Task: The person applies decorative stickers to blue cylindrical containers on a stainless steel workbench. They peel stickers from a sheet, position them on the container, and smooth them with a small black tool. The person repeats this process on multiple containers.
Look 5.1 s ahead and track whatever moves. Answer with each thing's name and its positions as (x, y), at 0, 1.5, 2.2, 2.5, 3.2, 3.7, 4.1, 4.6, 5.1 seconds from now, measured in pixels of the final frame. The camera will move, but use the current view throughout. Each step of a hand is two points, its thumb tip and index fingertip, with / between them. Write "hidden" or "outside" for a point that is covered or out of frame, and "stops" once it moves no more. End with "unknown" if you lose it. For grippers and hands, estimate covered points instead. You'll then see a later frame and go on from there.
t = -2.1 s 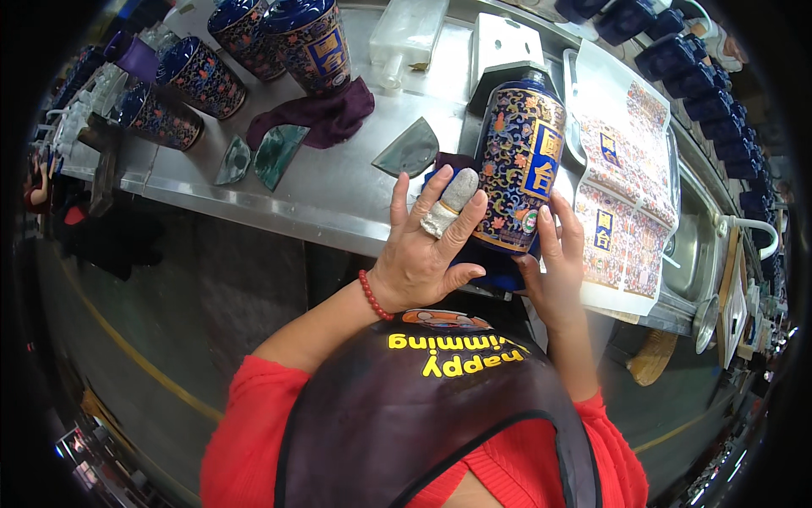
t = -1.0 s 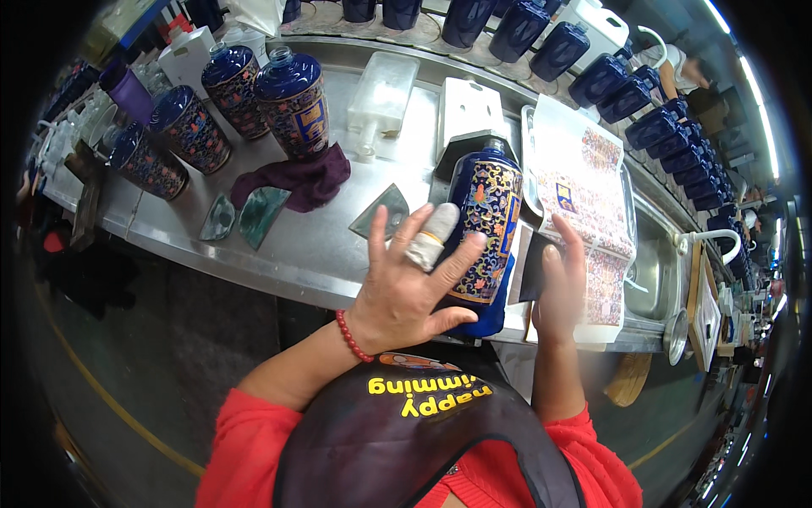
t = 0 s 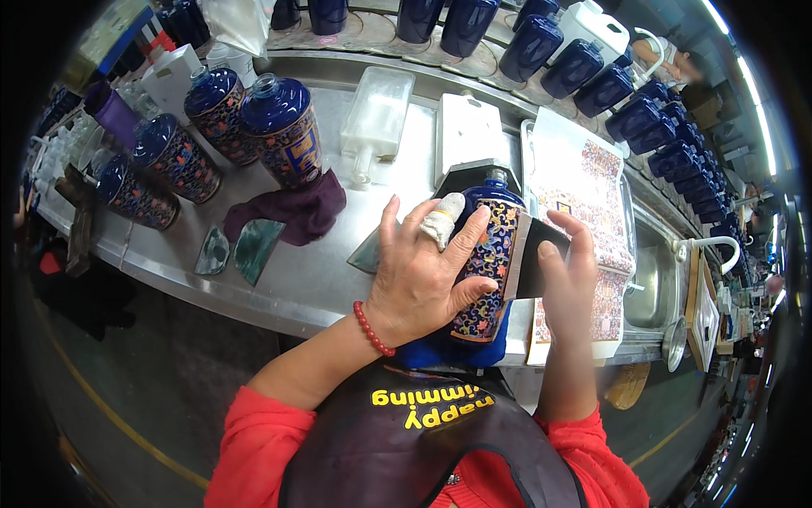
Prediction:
black felt-edged squeegee: (534, 257) (537, 260) (515, 301) (479, 301) (490, 312) (529, 308) (481, 350) (499, 327) (502, 326)
left hand: (498, 292)/(484, 211) (487, 327)/(468, 225) (469, 332)/(449, 231) (460, 326)/(442, 233) (467, 352)/(447, 276) (459, 353)/(480, 322) (436, 347)/(440, 308) (463, 331)/(464, 267) (456, 340)/(471, 295)
right hand: (546, 243)/(551, 213) (546, 241)/(542, 218) (524, 285)/(523, 258) (493, 289)/(490, 262) (497, 301)/(497, 277) (535, 293)/(546, 275) (493, 367)/(484, 359) (507, 346)/(509, 340) (508, 310)/(516, 291)

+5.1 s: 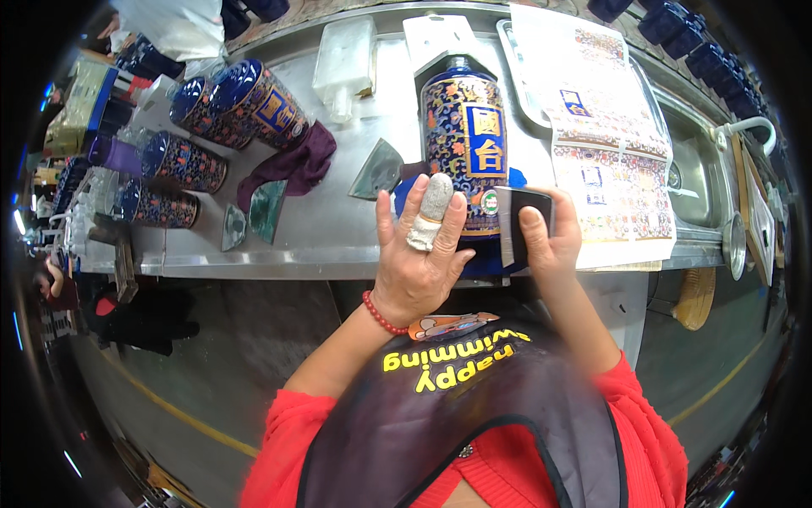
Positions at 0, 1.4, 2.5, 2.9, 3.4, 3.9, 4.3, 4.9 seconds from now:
black felt-edged squeegee: (521, 227) (529, 216) (518, 160) (520, 130) hidden hidden hidden (538, 210)
left hand: (471, 250)/(464, 191) (450, 231)/(481, 206) (467, 239)/(436, 148) (468, 188)/(441, 110) (480, 163)/(458, 92) (485, 210)/(491, 136) (475, 239)/(466, 173) (468, 252)/(490, 217)
right hand: (521, 206)/(529, 186) (522, 236)/(503, 208) (494, 203)/(489, 152) (494, 166)/(494, 113) (513, 156)/(510, 110) (502, 230)/(501, 179) (496, 248)/(492, 203) (513, 237)/(514, 200)

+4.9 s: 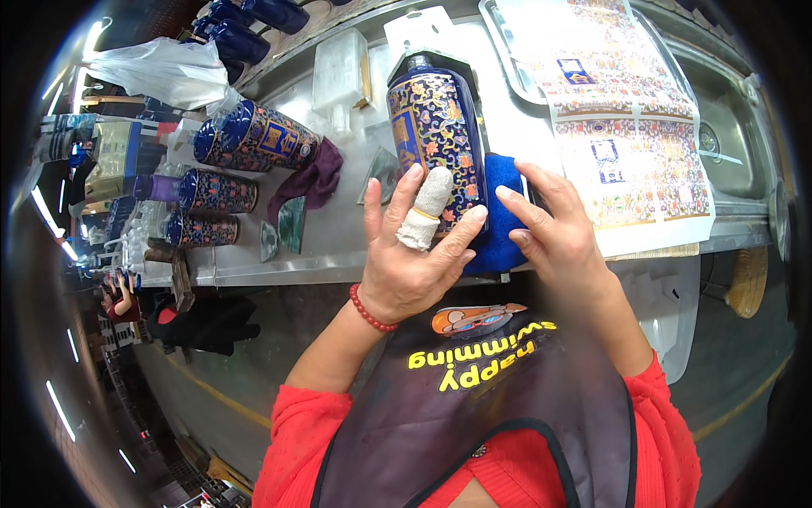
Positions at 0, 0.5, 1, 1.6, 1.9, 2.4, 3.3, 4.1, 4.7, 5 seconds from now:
black felt-edged squeegee: (534, 198) hidden hidden (532, 209) (479, 211) (528, 214) (517, 210) (511, 229) stops
left hand: (464, 250)/(477, 212) (454, 230)/(422, 174) (459, 230)/(424, 174) (489, 264)/(495, 235) (463, 248)/(437, 190) (466, 241)/(427, 176) (463, 242)/(474, 204) (439, 226)/(446, 195) (447, 232)/(459, 206) (447, 231)/(459, 206)
right hand: (513, 229)/(502, 192) (491, 231)/(499, 214) (496, 227)/(500, 209) (515, 213)/(505, 191) (490, 189)/(490, 148) (530, 194)/(527, 176) (516, 192)/(515, 175) (508, 213)/(503, 191) (512, 210)/(507, 191) (515, 209)/(510, 190)

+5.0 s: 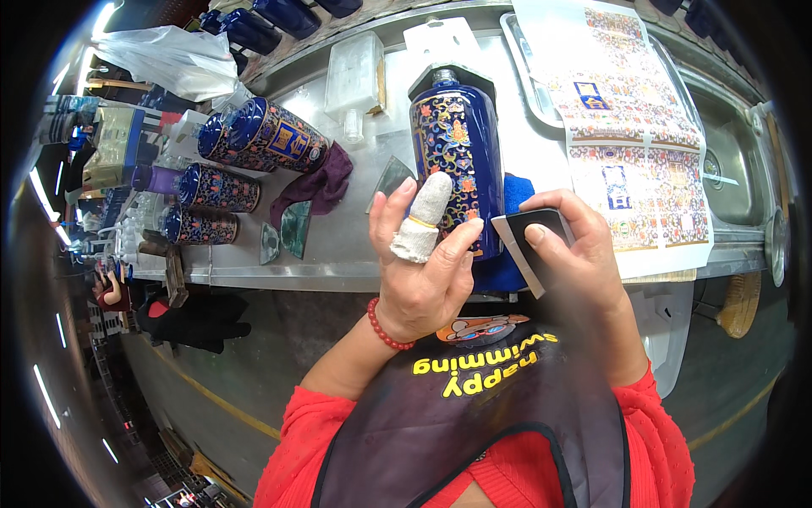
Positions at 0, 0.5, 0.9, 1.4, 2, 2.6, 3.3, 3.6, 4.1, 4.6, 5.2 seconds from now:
black felt-edged squeegee: (528, 249) (529, 249) (523, 243) (539, 237) (555, 229) (554, 216) (474, 185) (516, 192) (539, 201) (540, 207) (536, 221)
left hand: (460, 249)/(475, 225) (464, 253)/(481, 225) (456, 252)/(461, 224) (478, 280)/(485, 232) (478, 275)/(483, 187) (481, 218)/(472, 128) (449, 266)/(438, 188) (465, 259)/(444, 176) (481, 299)/(472, 214) (484, 287)/(474, 220) (476, 291)/(473, 236)
right hand: (528, 231)/(524, 212) (531, 230)/(527, 211) (525, 230)/(522, 203) (540, 250)/(544, 228) (550, 228)/(557, 208) (551, 215)/(555, 196) (485, 159)/(490, 151) (519, 167)/(522, 159) (542, 175)/(541, 166) (544, 179)/(542, 169) (539, 194)/(539, 185)

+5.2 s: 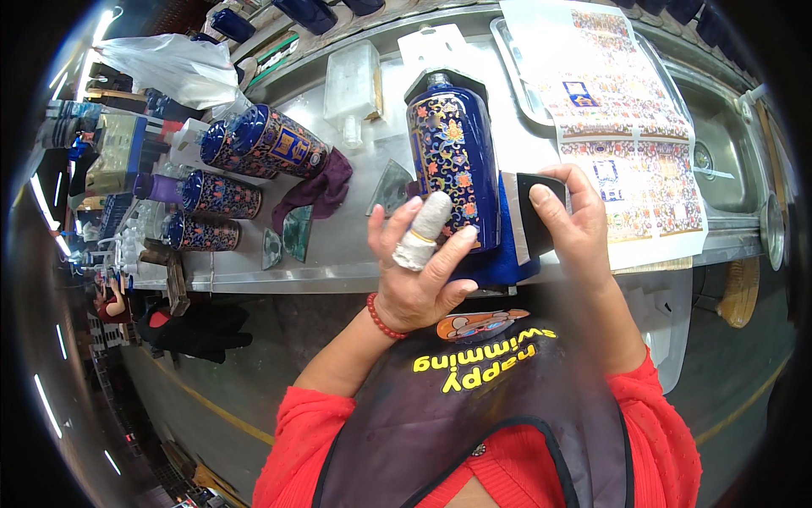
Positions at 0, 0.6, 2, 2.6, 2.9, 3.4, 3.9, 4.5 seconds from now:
black felt-edged squeegee: (530, 215) (510, 182) (476, 156) (512, 189) (492, 234) (527, 205) (529, 167) (640, 171)
left hand: (476, 284)/(470, 230) (465, 244)/(426, 149) (427, 197)/(402, 149) (476, 248)/(428, 177) (475, 248)/(432, 182) (472, 250)/(470, 198) (469, 250)/(416, 186) (459, 250)/(413, 188)
right hand: (532, 189)/(532, 180) (508, 163)/(510, 149) (480, 138)/(482, 125) (514, 168)/(516, 157) (515, 250)/(494, 232) (521, 213)/(523, 190) (520, 173)/(524, 154) (644, 160)/(635, 131)

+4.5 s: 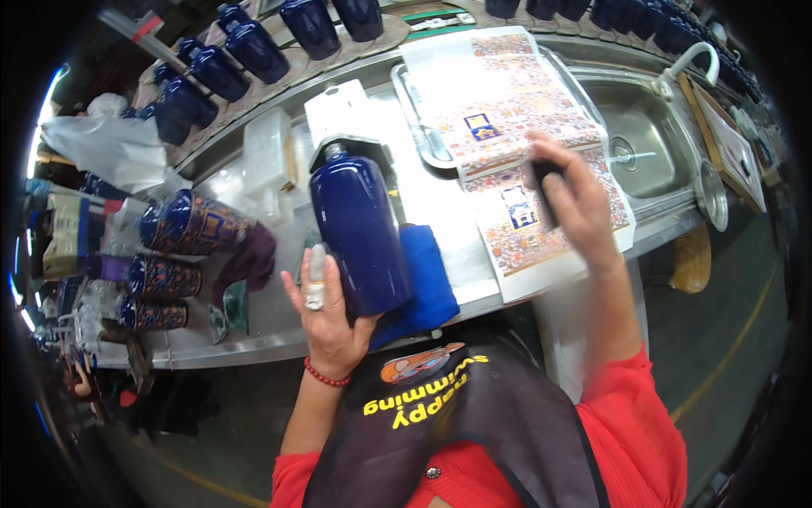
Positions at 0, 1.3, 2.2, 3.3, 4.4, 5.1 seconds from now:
blue ceramic bottle with floral decoration: (359, 231) (356, 244) (358, 237) (328, 215) (359, 232) (365, 229)
floral decal with text panel: (505, 53) (536, 31) (626, 126) (382, 271) (362, 231) (367, 228)
left hand: (380, 305)/(327, 257) (376, 323)/(323, 275) (379, 315)/(326, 267) (318, 267)/(368, 226) (325, 213)/(310, 189) (368, 228)/(335, 173)
right hand: (548, 179)/(535, 153) (562, 23)/(568, 23) (642, 131)/(652, 134) (410, 212)/(431, 193) (404, 209)/(385, 168) (383, 215)/(398, 158)

